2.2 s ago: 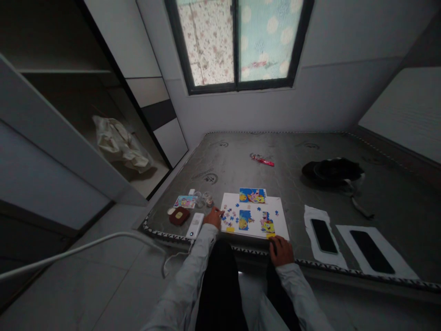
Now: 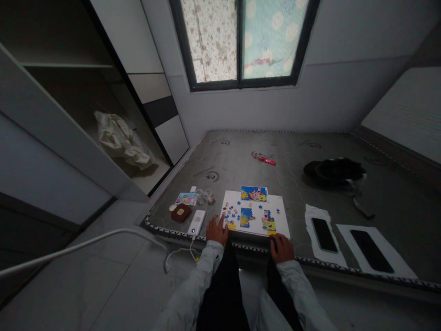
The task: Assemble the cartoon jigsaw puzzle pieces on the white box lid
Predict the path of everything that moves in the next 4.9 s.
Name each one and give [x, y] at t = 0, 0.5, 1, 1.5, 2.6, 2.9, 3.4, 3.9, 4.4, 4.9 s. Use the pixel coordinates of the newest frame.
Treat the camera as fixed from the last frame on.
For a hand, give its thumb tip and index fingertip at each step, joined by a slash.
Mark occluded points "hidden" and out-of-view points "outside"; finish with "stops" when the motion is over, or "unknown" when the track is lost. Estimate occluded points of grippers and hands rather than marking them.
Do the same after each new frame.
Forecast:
left hand: [225, 225]/[223, 215] [225, 226]/[226, 218] [224, 226]/[226, 220] [228, 228]/[232, 222] [231, 227]/[233, 220] [249, 213]/[247, 211] [251, 205]/[250, 202] [255, 206]/[256, 205] [248, 204]/[249, 202] [254, 209]/[253, 206]

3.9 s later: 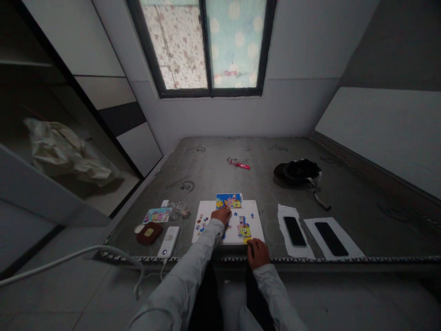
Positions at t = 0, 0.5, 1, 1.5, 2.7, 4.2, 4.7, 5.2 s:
left hand: [230, 214]/[231, 213] [223, 213]/[224, 210] [230, 217]/[229, 214] [230, 213]/[232, 211] [236, 220]/[236, 218] [224, 210]/[224, 210] [197, 243]/[200, 244] [201, 246]/[203, 245]

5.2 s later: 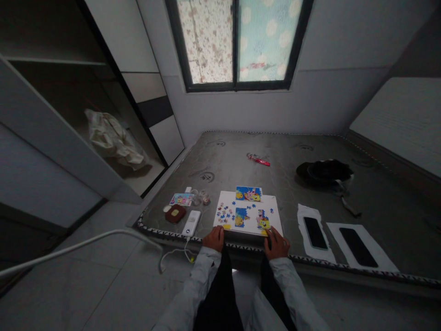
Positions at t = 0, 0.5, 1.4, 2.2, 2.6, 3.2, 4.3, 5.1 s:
left hand: [222, 230]/[223, 230] [223, 230]/[225, 229] [227, 229]/[228, 229] [231, 232]/[233, 229] [233, 237]/[237, 229] stops
right hand: [268, 239]/[267, 229] [267, 239]/[266, 230] [267, 237]/[266, 229] [266, 237]/[266, 230] [269, 237]/[269, 228] [255, 212]/[255, 211] stops

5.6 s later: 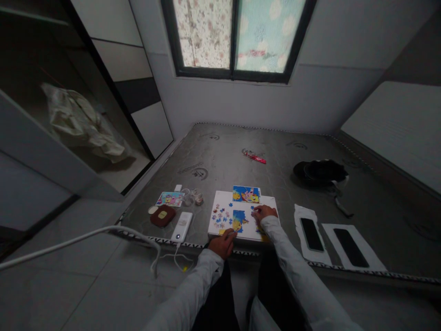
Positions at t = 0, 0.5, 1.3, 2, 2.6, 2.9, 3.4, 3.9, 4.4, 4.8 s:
right hand: [255, 213]/[255, 210] [254, 209]/[255, 207] [249, 211]/[248, 211] [254, 215]/[254, 211] [251, 214]/[250, 212] [250, 214]/[249, 212] [250, 214]/[250, 214] [250, 215]/[249, 213] [262, 219]/[262, 214] [262, 235]/[261, 226]

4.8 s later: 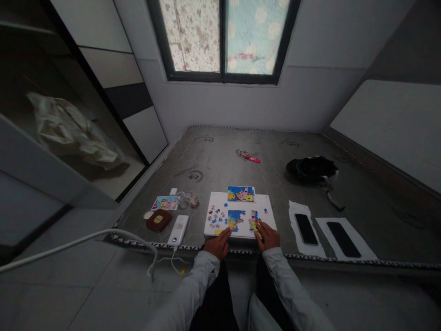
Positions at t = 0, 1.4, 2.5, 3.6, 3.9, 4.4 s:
pink patterned jigsaw piece: hidden [212, 209] [212, 209] [220, 213] [227, 216] [241, 225]
left hand: [225, 245]/[232, 231] [222, 243]/[228, 229] [207, 212]/[207, 210] [219, 214]/[218, 212] [227, 214]/[226, 213] [240, 223]/[239, 222]
right hand: [257, 232]/[256, 224] [259, 234]/[258, 226] [260, 238]/[261, 232] stops

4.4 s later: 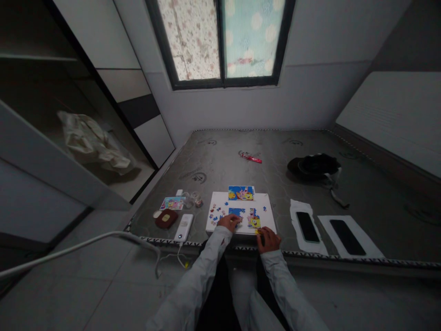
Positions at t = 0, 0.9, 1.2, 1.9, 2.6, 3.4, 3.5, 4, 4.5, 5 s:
pink patterned jigsaw piece: [240, 222] [246, 221] [246, 222] [247, 222] [215, 208] stops
left hand: [239, 220]/[239, 219] [244, 220]/[243, 219] [244, 220]/[242, 218] [247, 220]/[245, 220] [215, 210]/[214, 211] [211, 217]/[208, 216] [211, 216]/[208, 216] [210, 217]/[209, 216] [213, 224]/[210, 222] [214, 224]/[214, 221]

